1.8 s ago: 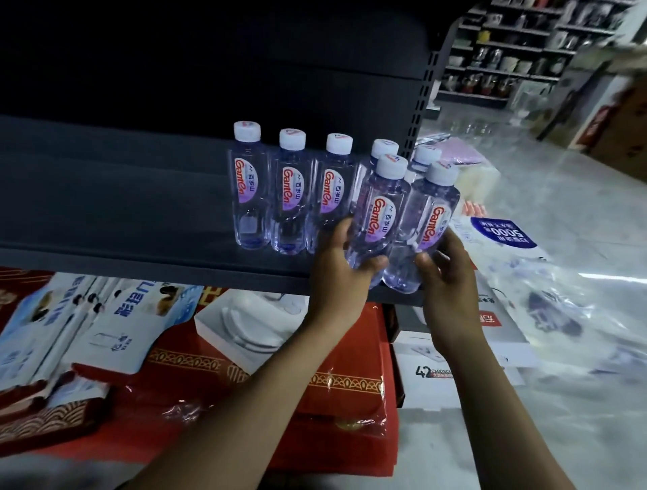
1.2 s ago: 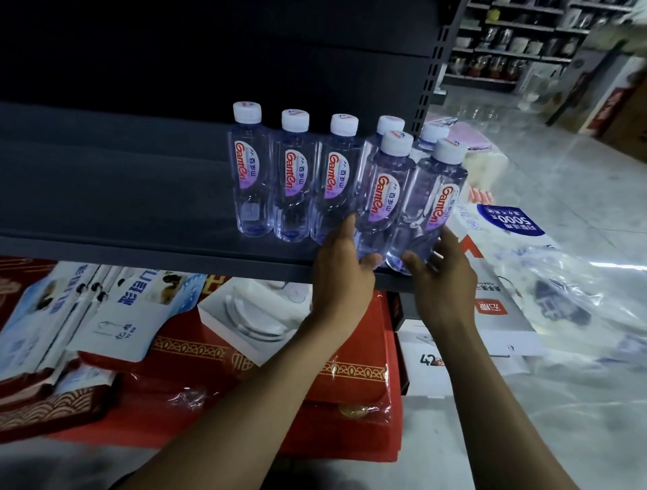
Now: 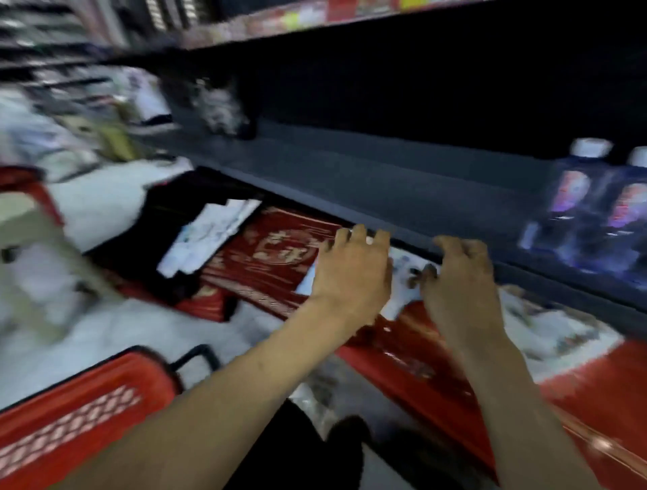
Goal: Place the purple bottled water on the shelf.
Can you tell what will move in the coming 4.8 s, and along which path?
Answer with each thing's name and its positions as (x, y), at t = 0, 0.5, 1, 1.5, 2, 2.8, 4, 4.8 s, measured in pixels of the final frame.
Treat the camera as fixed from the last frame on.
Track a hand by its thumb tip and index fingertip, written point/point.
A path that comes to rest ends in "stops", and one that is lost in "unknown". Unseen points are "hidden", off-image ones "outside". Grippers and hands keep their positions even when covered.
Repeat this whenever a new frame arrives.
purple Ganten water bottle: hidden hidden hidden outside outside outside (503, 238) (568, 213)
purple Ganten water bottle: hidden hidden hidden outside outside (60, 457) (563, 224) (621, 232)
left hand: (387, 256)/(382, 225) (53, 365)/(54, 345) outside outside outside outside (497, 251)/(493, 231) (559, 243)/(554, 209)
right hand: (429, 276)/(435, 244) (96, 326)/(101, 295) outside/(6, 443) outside/(125, 469) outside outside/(74, 465) (542, 256)/(573, 215) (594, 262)/(623, 230)

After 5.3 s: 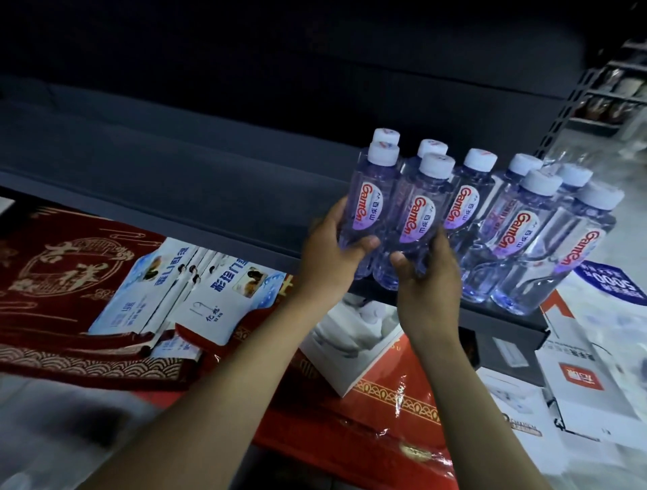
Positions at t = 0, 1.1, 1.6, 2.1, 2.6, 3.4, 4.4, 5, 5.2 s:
purple Ganten water bottle: (368, 208) (367, 199) (363, 194) stops
purple Ganten water bottle: (414, 222) (411, 209) hidden hidden hidden hidden hidden hidden (415, 196)
left hand: (377, 239)/(367, 197) (359, 246)/(347, 201) (97, 293)/(85, 238) unknown
right hand: (394, 253)/(420, 216) (391, 262)/(436, 221) (139, 314)/(168, 251) unknown

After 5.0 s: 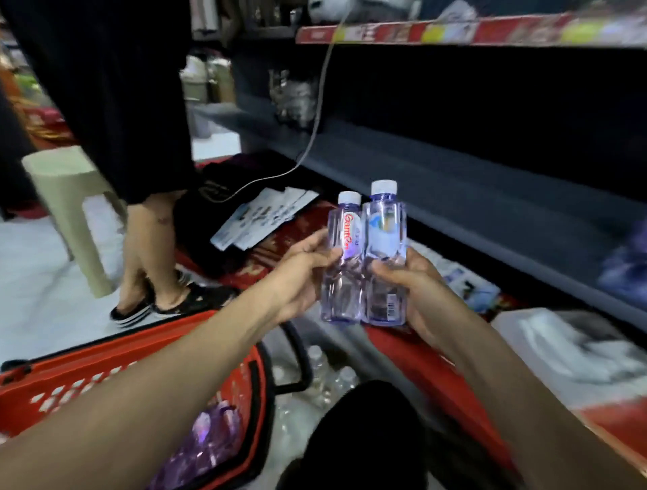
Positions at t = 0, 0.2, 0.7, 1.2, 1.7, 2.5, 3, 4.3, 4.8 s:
purple Ganten water bottle: (345, 258) (497, 264) outside outside outside (581, 198) (579, 197) (577, 202) hidden
purple Ganten water bottle: (384, 255) (547, 270) outside outside outside (606, 220) (609, 214) (619, 216) hidden
left hand: (343, 260)/(349, 238) (483, 264)/(481, 241) outside outside (643, 246)/(625, 215) (568, 222)/(558, 195) (562, 243)/(554, 207) (453, 245)/(449, 215) (159, 336)/(162, 297)
right hand: (368, 272)/(363, 246) (487, 288)/(500, 252) outside outside outside (584, 240)/(614, 221) (566, 272)/(586, 231) (479, 258)/(492, 231) (258, 290)/(253, 268)

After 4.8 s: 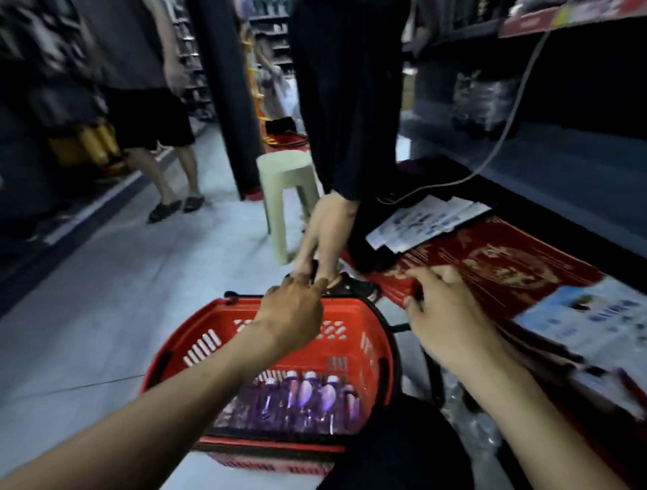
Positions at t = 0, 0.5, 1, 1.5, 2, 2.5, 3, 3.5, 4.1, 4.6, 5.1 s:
purple Ganten water bottle: hidden hidden (306, 410) (306, 410) (306, 419) (310, 424) (312, 416) (297, 331) (563, 277) outside outside
purple Ganten water bottle: hidden hidden (324, 406) (331, 412) (334, 427) (331, 427) (343, 410) (330, 324) outside outside outside
left hand: (317, 305)/(325, 275) (247, 343)/(249, 327) (256, 394)/(255, 397) (309, 391)/(311, 371) (319, 415)/(310, 383) (319, 408)/(309, 402) (327, 420)/(309, 387) (296, 326)/(309, 331) (560, 317)/(562, 255) outside outside
right hand: (407, 292)/(406, 270) (283, 318)/(281, 322) (329, 394)/(335, 394) (316, 418)/(344, 387) (322, 424)/(344, 415) (324, 423)/(325, 429) (331, 408)/(334, 420) (328, 330)/(319, 330) (602, 307)/(604, 269) outside outside

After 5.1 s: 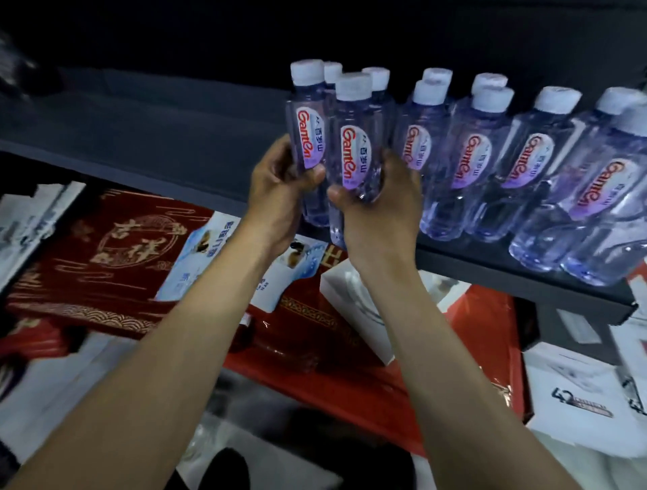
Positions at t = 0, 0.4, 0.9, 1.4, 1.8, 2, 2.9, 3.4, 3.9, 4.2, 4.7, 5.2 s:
purple Ganten water bottle: (311, 143) (302, 145) (301, 145) (307, 138) (307, 137) (314, 92) stops
purple Ganten water bottle: (354, 160) (358, 153) (364, 158) (370, 149) (370, 147) (367, 145) hidden hidden hidden hidden hidden hidden
left hand: (323, 178)/(317, 150) (313, 177)/(302, 148) (319, 198)/(300, 154) (316, 197)/(302, 167) (319, 192)/(304, 161) (295, 214)/(276, 167) outside outside outside outside outside outside
right hand: (332, 185)/(361, 147) (336, 176)/(363, 138) (343, 205)/(374, 167) (348, 196)/(378, 168) (347, 197)/(378, 166) (326, 208)/(370, 172) outside outside outside outside outside outside

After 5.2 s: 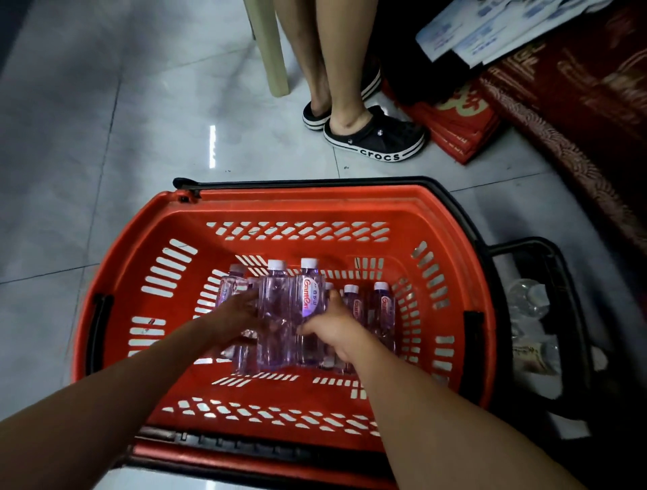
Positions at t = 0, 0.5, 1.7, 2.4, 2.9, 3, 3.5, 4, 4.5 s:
purple Ganten water bottle: (275, 315) (298, 238) hidden hidden hidden hidden hidden hidden hidden
purple Ganten water bottle: (309, 311) (360, 230) hidden hidden hidden hidden hidden hidden hidden
left hand: (270, 330)/(279, 302) (306, 279)/(318, 228) unknown
right hand: (297, 335)/(323, 294) (330, 270)/(366, 204) unknown

